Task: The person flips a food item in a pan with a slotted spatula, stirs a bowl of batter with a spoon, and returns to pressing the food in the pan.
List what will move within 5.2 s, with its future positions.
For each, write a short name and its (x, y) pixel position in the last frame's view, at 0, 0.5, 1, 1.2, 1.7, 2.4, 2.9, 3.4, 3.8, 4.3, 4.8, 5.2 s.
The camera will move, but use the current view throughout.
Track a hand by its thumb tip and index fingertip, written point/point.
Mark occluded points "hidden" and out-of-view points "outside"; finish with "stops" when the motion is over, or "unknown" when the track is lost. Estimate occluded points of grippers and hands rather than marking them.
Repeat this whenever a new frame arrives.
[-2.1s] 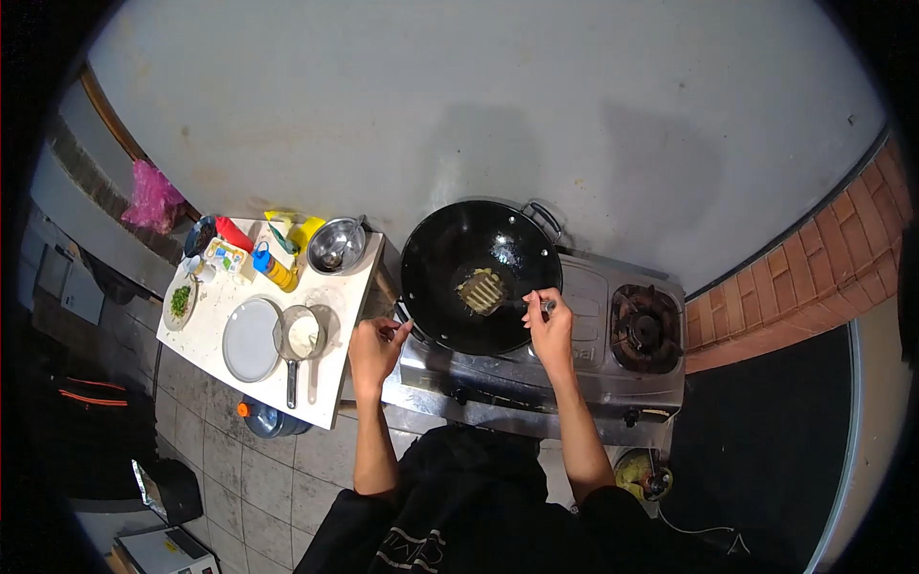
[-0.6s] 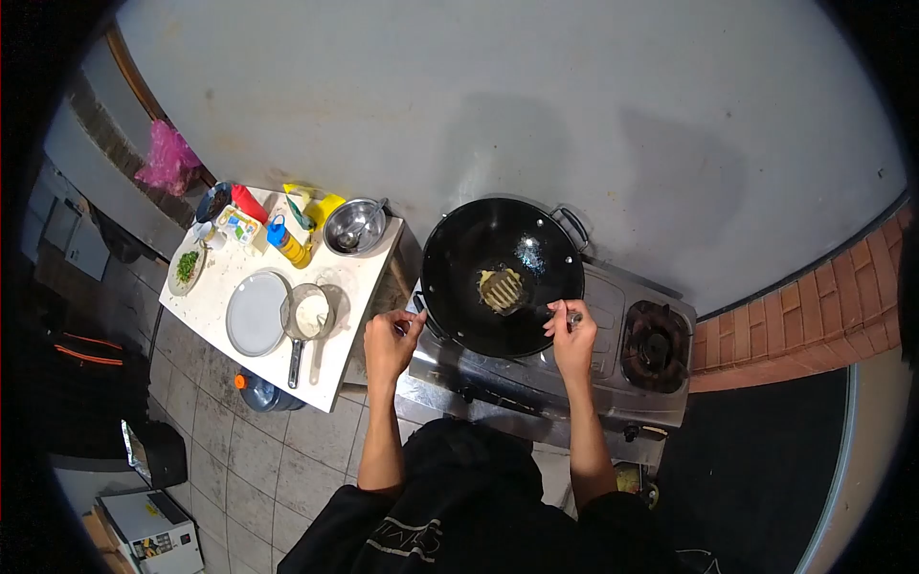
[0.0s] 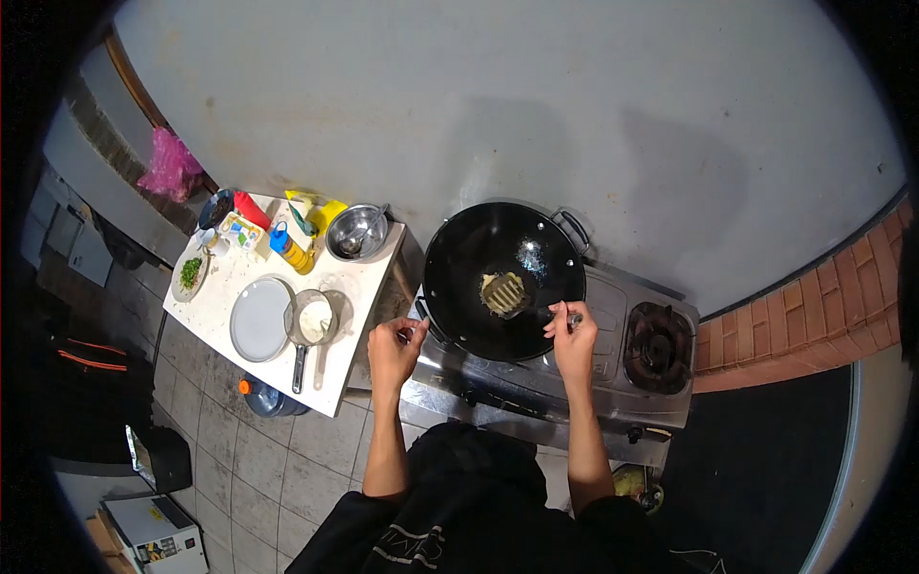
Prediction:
slotted metal spatula: (526, 304) (529, 305) (543, 301) (540, 307) (532, 308) (526, 309) (535, 305) (552, 307) (544, 301) (537, 301) stops
right hand: (558, 304)/(554, 309) (560, 300)/(555, 308) (590, 287)/(580, 299) (589, 296)/(579, 307) (569, 304)/(561, 310) (554, 308)/(552, 314) (576, 301)/(568, 307) (586, 302)/(583, 304) (577, 301)/(571, 303) (570, 301)/(564, 302) (561, 299)/(559, 302) (560, 302)/(558, 302)

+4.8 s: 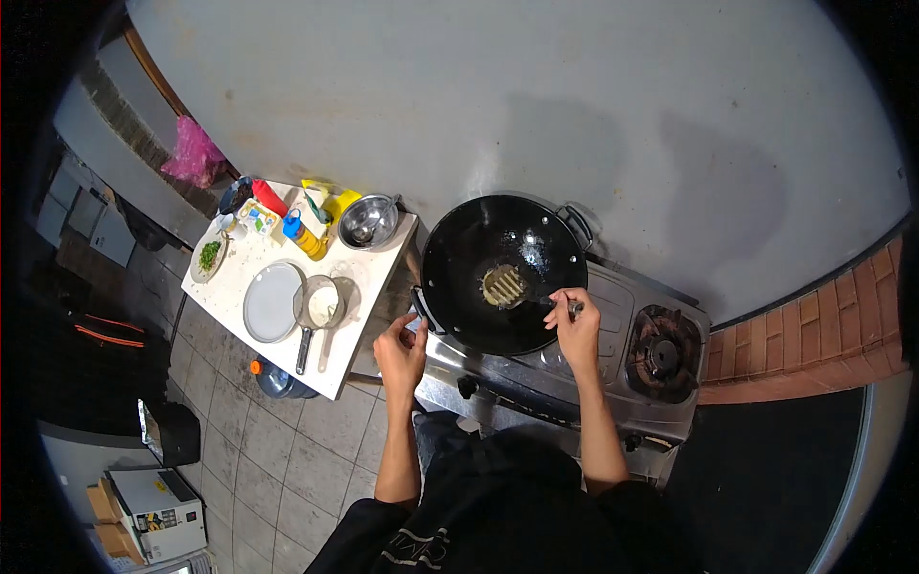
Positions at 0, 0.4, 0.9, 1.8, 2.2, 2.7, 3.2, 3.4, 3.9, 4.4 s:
slotted metal spatula: (526, 296) (527, 297) (529, 298) (528, 300) (527, 299) (529, 299) (528, 298) (530, 297) (548, 292) (530, 298)
left hand: (425, 322)/(413, 318) (425, 322)/(413, 317) (425, 322)/(413, 318) (425, 320)/(415, 323) (401, 312)/(394, 311) (419, 317)/(409, 310) stops
right hand: (558, 295)/(556, 298) (556, 298)/(555, 298) (556, 293)/(554, 298) (555, 293)/(553, 297) (559, 291)/(553, 299) (556, 293)/(553, 298) (557, 293)/(554, 297) (563, 290)/(558, 297) (590, 283)/(580, 293) (558, 292)/(552, 298)

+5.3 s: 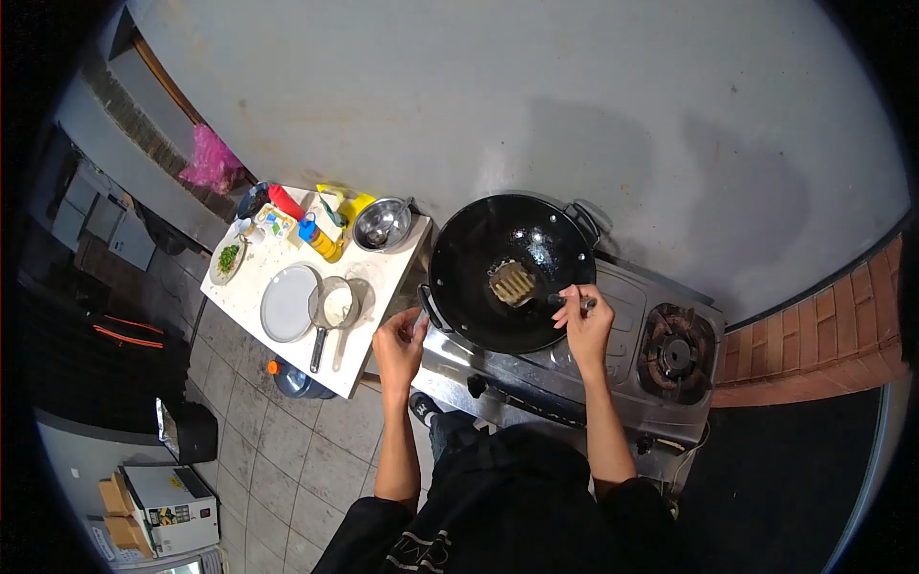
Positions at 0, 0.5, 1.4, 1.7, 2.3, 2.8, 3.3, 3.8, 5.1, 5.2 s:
slotted metal spatula: (537, 294) (561, 279) (532, 294) (537, 289) (546, 293) (537, 292) (537, 292) (541, 287) (535, 281) (533, 282)
right hand: (569, 288)/(565, 295) (585, 278)/(582, 280) (561, 291)/(560, 296) (577, 284)/(571, 290) (573, 284)/(570, 292) (567, 286)/(565, 295) (567, 287)/(565, 296) (585, 277)/(575, 288) (579, 276)/(572, 288) (577, 277)/(570, 288)

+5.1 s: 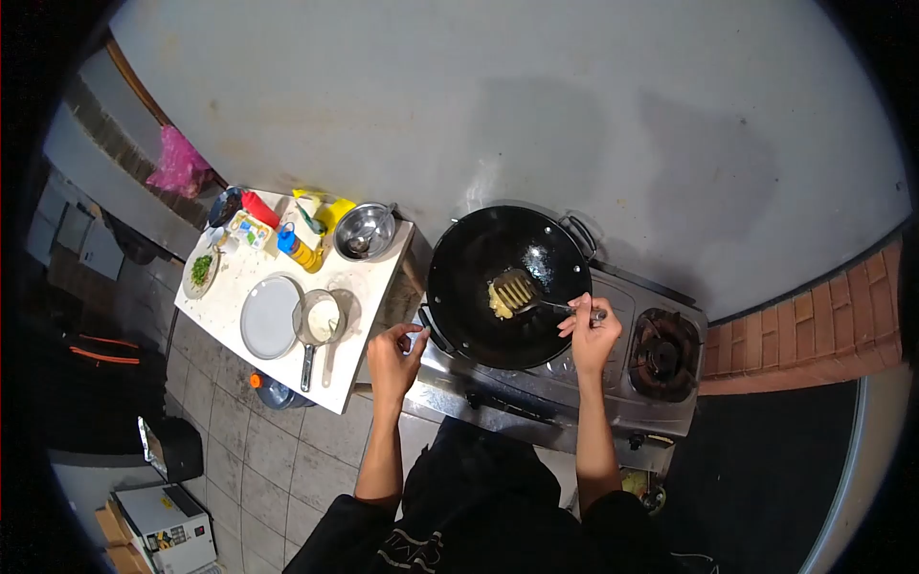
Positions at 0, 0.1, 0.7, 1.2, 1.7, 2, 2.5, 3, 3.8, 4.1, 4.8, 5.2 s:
slotted metal spatula: (538, 300) (536, 301) (529, 311) (532, 308) (551, 314) (539, 316) (541, 317) (550, 322) (546, 321) (546, 321) (528, 315) (530, 315)
right hand: (582, 296)/(574, 306) (581, 296)/(573, 306) (562, 309)/(558, 318) (571, 302)/(561, 313) (590, 303)/(580, 313) (572, 306)/(566, 318) (574, 308)/(568, 320) (585, 311)/(579, 321) (582, 309)/(576, 322) (593, 315)/(583, 324) (563, 313)/(560, 322) (571, 314)/(565, 320)

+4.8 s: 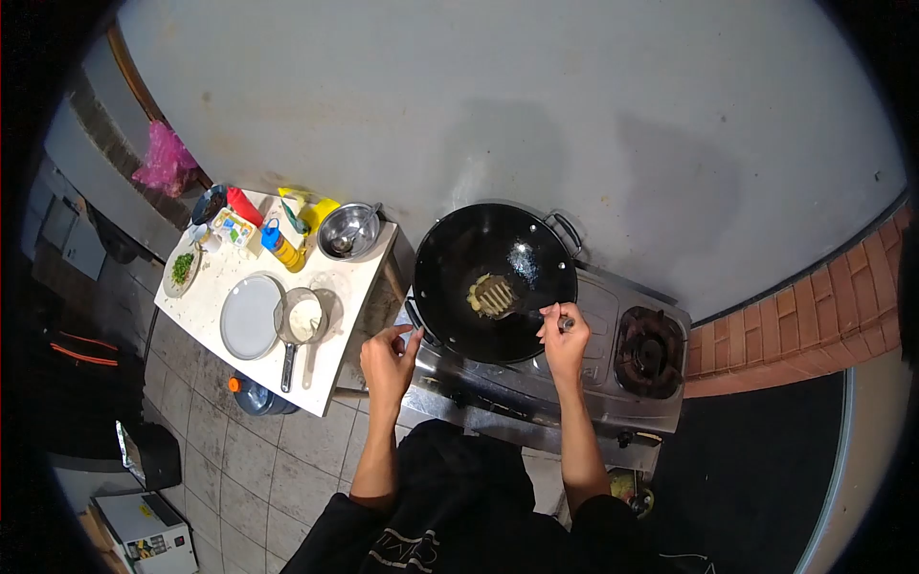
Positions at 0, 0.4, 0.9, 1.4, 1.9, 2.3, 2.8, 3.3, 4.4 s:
slotted metal spatula: (515, 309) (517, 308) (533, 303) (530, 306) (529, 308) (533, 312) (539, 310) (528, 311) (525, 313)
right hand: (550, 306)/(547, 316) (558, 306)/(553, 313) (569, 300)/(561, 304) (551, 305)/(552, 310) (548, 304)/(554, 311) (558, 303)/(558, 314) (570, 296)/(564, 306) (553, 304)/(553, 318) (551, 308)/(554, 320)

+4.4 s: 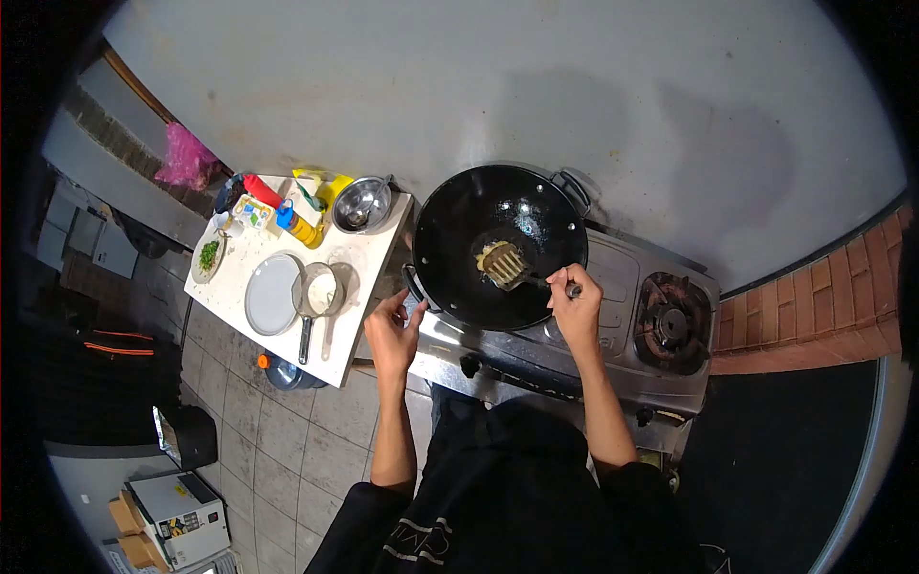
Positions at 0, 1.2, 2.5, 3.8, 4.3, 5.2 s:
slotted metal spatula: (527, 277) (561, 252) (557, 258) (566, 254) (553, 250) (525, 271)
right hand: (555, 272)/(559, 284) (569, 256)/(578, 256) (564, 254)/(570, 257) (574, 255)/(579, 256) (556, 266)/(564, 261) (551, 263)/(550, 274)

